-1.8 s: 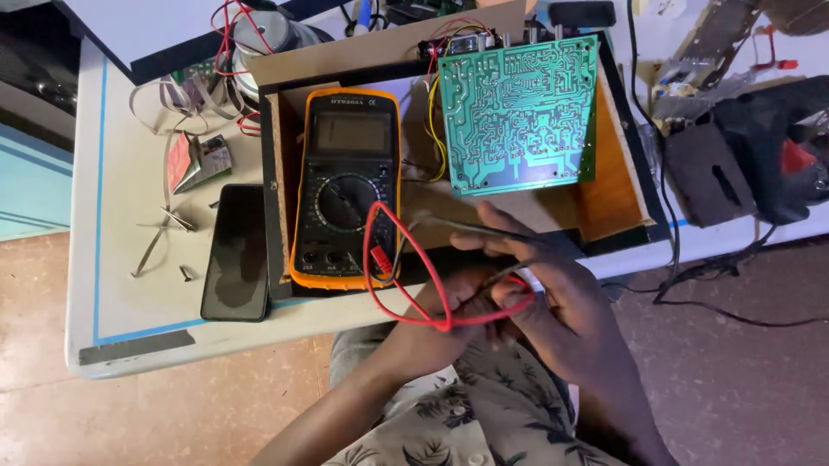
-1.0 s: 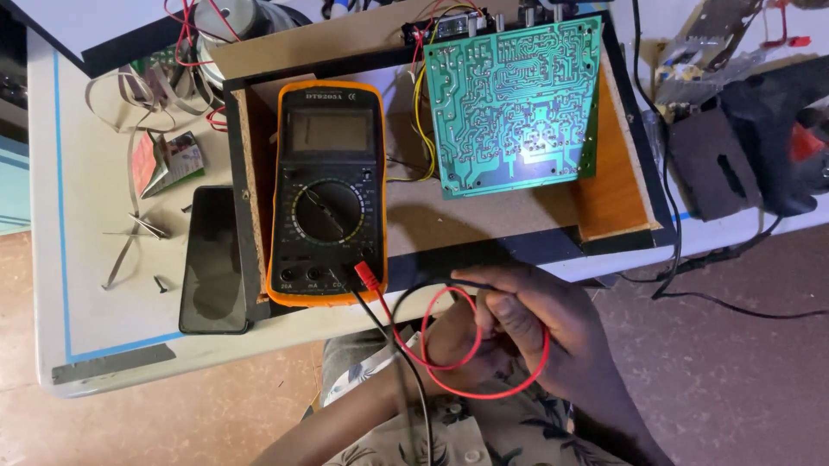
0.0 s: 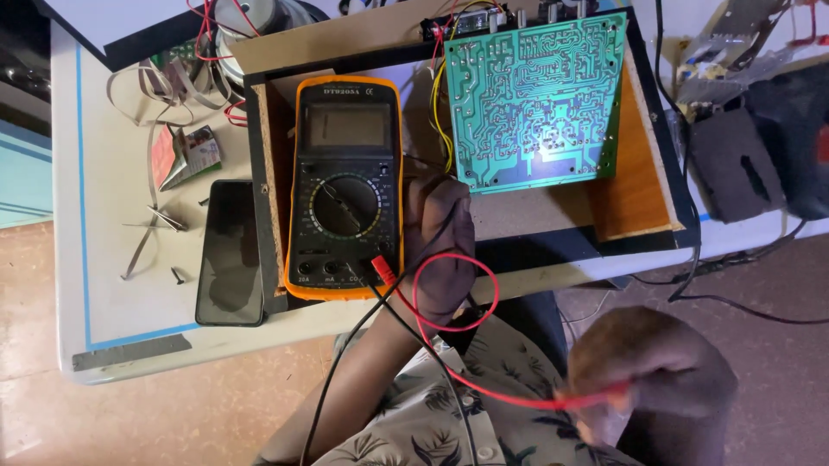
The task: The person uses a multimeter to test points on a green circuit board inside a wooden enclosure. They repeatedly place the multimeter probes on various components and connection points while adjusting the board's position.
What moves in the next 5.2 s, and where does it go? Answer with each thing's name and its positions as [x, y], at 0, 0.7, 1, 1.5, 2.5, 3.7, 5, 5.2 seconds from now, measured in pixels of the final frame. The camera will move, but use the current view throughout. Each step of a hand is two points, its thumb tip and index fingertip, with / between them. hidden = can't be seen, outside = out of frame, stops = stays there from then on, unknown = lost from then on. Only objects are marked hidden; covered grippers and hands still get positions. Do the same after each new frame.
green circuit board: [535, 104] [535, 104] [535, 104] [535, 104] [535, 104] [535, 104] [516, 223] [513, 237]
red probe lead: [490, 315] [479, 305] [480, 309] [500, 326] [472, 298] [468, 304] [502, 327] [507, 337]
black probe lead: [324, 388] [340, 384] [340, 377] [357, 379] [368, 364] [349, 365] [467, 420] [468, 431]
left hand: [461, 202]/[466, 190] [467, 202]/[466, 198] [468, 203]/[466, 200] [479, 202]/[468, 204] [478, 193]/[468, 198] [440, 218]/[457, 207] [434, 240]/[436, 215] [413, 251]/[428, 224]
right hand: [615, 395]/[565, 409] [611, 286]/[588, 279] [584, 291]/[589, 286] [522, 244]/[538, 203] [501, 197]/[508, 189] [559, 218]/[536, 220] [621, 261]/[606, 276] [599, 274]/[587, 280]

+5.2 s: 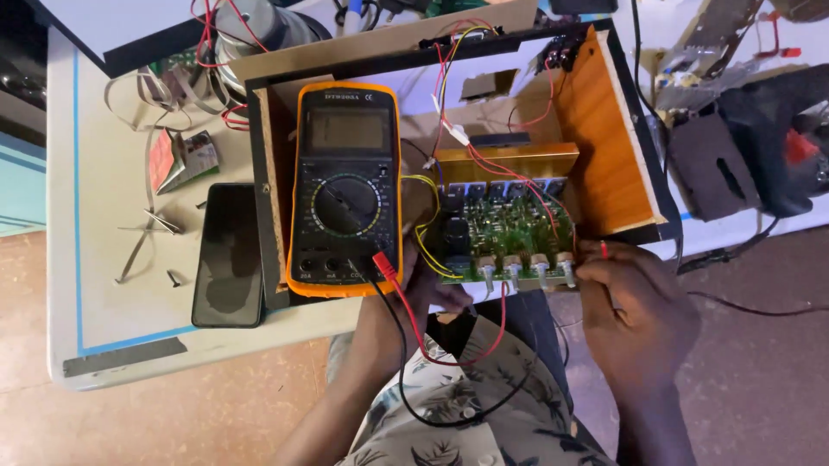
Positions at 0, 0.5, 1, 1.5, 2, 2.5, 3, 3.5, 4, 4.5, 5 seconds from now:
orange and black multimeter: [345, 190] [345, 190] [345, 190] [345, 190] [345, 190] [345, 190] [346, 188] [348, 204] [287, 1] outside outside
green circuit board: [506, 227] [484, 219] [486, 209] [494, 195] [475, 204] stops
red probe lead: [503, 326] [495, 321] [491, 300] [532, 321] [499, 319] [466, 302] [449, 271] [441, 319] [414, 298] [485, 160] [485, 154]
black probe lead: [466, 421] [549, 405] [501, 357] [544, 317] [472, 370] [372, 370] [390, 327] [455, 309] [443, 331] [455, 134] [456, 142]
left hand: [410, 245]/[424, 221] [463, 377]/[488, 385] [472, 288]/[484, 258] [482, 252]/[504, 233] [481, 299]/[524, 296] [428, 367]/[472, 275] [265, 275]/[265, 258] [307, 267]/[245, 198] [268, 48]/outside outside outside
right hand: [589, 263]/[578, 268] [589, 307]/[586, 325] [639, 302]/[640, 315] [660, 292]/[619, 272] [550, 302]/[541, 249] [521, 248]/[522, 234] [377, 199]/[398, 199] [403, 219]/[392, 164] [409, 198]/[381, 90] [528, 271]/[499, 226] [549, 286]/[478, 218]

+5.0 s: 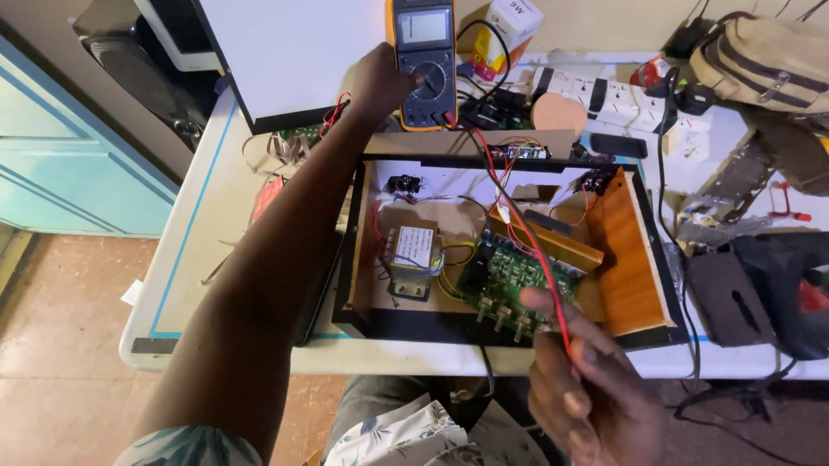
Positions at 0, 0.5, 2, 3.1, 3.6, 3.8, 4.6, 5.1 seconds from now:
orange and black multimeter: [425, 61] [431, 137] stops
red probe lead: [536, 246] [520, 263] [444, 252] [540, 224] [454, 238] [456, 240] [484, 236] [489, 245]
black probe lead: [516, 233] [504, 223] [362, 250] [324, 225] [331, 225] [333, 225] stops
left hand: [419, 78]/[404, 68] [391, 90]/[386, 106] [500, 382]/[486, 408] [448, 313]/[472, 303] [455, 307]/[475, 288] [462, 313]/[478, 296] [460, 323]/[477, 310] [474, 306]/[495, 302]
right hand: [576, 358]/[522, 294] [586, 352]/[549, 341] [494, 362]/[476, 333] [579, 311]/[572, 302] [504, 353]/[523, 293] [507, 356]/[513, 302] [562, 309]/[544, 298] [552, 286]/[549, 280]

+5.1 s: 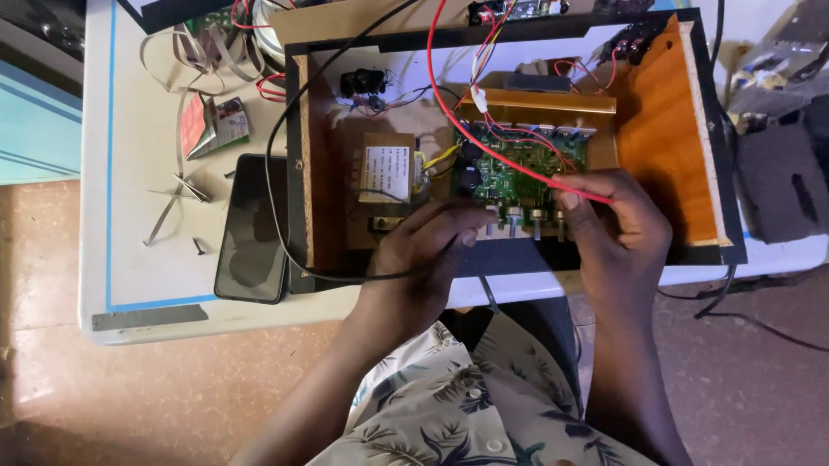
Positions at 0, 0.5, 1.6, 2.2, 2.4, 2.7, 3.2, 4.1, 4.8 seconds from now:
green circuit board: [525, 172] [525, 172] [525, 172] [522, 171] [522, 171] [532, 195] [535, 209] [535, 216] [531, 209]
red probe lead: [482, 146] [450, 169] [497, 146] [441, 171] [435, 171] [461, 164] [443, 159] [475, 168] [469, 150]
left hand: [467, 235]/[494, 225] [486, 268]/[474, 258] [448, 219]/[453, 207] [444, 227]/[449, 211] [444, 229]/[450, 214] [439, 231]/[442, 221] [444, 236]/[450, 224] [441, 235]/[447, 220] [473, 260]/[479, 253]
right hand: [565, 193]/[561, 184] [499, 276]/[493, 252] [561, 174]/[565, 167] [498, 235]/[499, 188] [501, 233]/[496, 197] [526, 253]/[520, 236] [524, 271]/[513, 249] [588, 226]/[580, 203] [575, 209]/[581, 205]

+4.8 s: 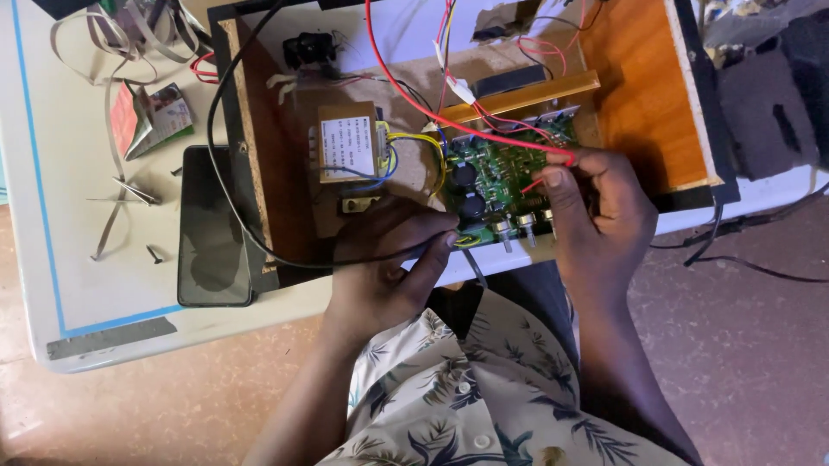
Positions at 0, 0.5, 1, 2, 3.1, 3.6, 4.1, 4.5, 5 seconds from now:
red probe lead: [434, 116] [441, 103] [421, 113] [434, 106] [422, 118] [434, 115] [417, 111] [415, 107] [407, 104]
black probe lead: [210, 136] [217, 134] [210, 147] [208, 139] [249, 135] [279, 124] [292, 114] [289, 112] [290, 102]
left hand: [450, 236]/[456, 227] [457, 241]/[466, 236] [451, 249]/[459, 246] [445, 227]/[456, 219] [492, 221]/[497, 222] [506, 195]/[509, 186] [512, 181]/[513, 177] stops
right hand: [553, 169]/[559, 164] [568, 171]/[565, 161] [553, 192]/[550, 181] [552, 178]/[554, 163] [546, 183]/[566, 179] [552, 181]/[570, 187] [548, 179]/[563, 181] [546, 177]/[564, 178] [542, 175]/[559, 172]

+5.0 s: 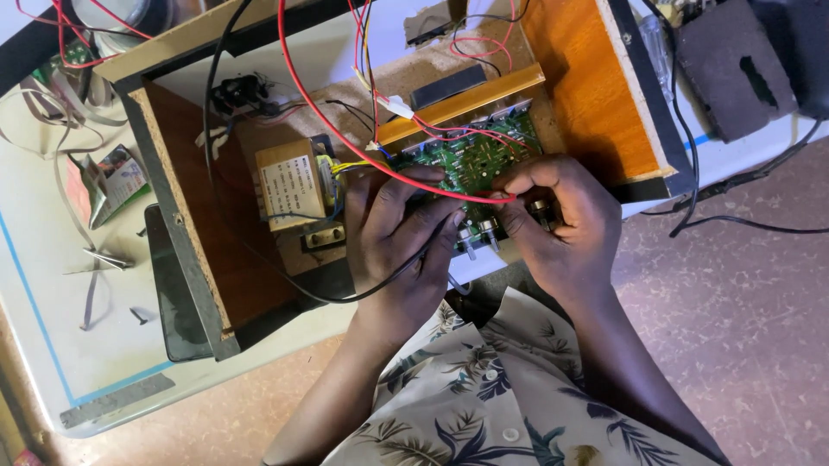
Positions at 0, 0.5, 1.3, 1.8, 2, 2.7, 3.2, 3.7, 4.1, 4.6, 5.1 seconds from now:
red probe lead: [343, 138] [338, 138] [346, 144] [380, 141] [381, 138] [380, 113] [372, 118] [368, 121] [388, 122] [382, 129] [477, 113]
black probe lead: [210, 175] [209, 176] [207, 185] [214, 184] [219, 184] [239, 165] [235, 170] [237, 178] [238, 184] [242, 191] [224, 199]
left hand: [454, 206]/[462, 200] [452, 207]/[460, 199] [447, 215]/[459, 209] [467, 221]/[473, 216] [468, 224]/[476, 217] [489, 217]/[503, 210] [491, 241]/[498, 238] [499, 244]/[501, 245] [494, 238]/[494, 240] [493, 242]/[490, 247] [476, 252]/[467, 252]
right hand: [497, 187]/[513, 181] [493, 190]/[510, 184] [502, 191]/[514, 194] [529, 224]/[545, 230] [533, 226]/[548, 230] [548, 213]/[557, 218] [527, 236]/[552, 223] [525, 218]/[552, 208] [531, 223]/[561, 206] [529, 233]/[554, 214] [560, 236]/[575, 226]

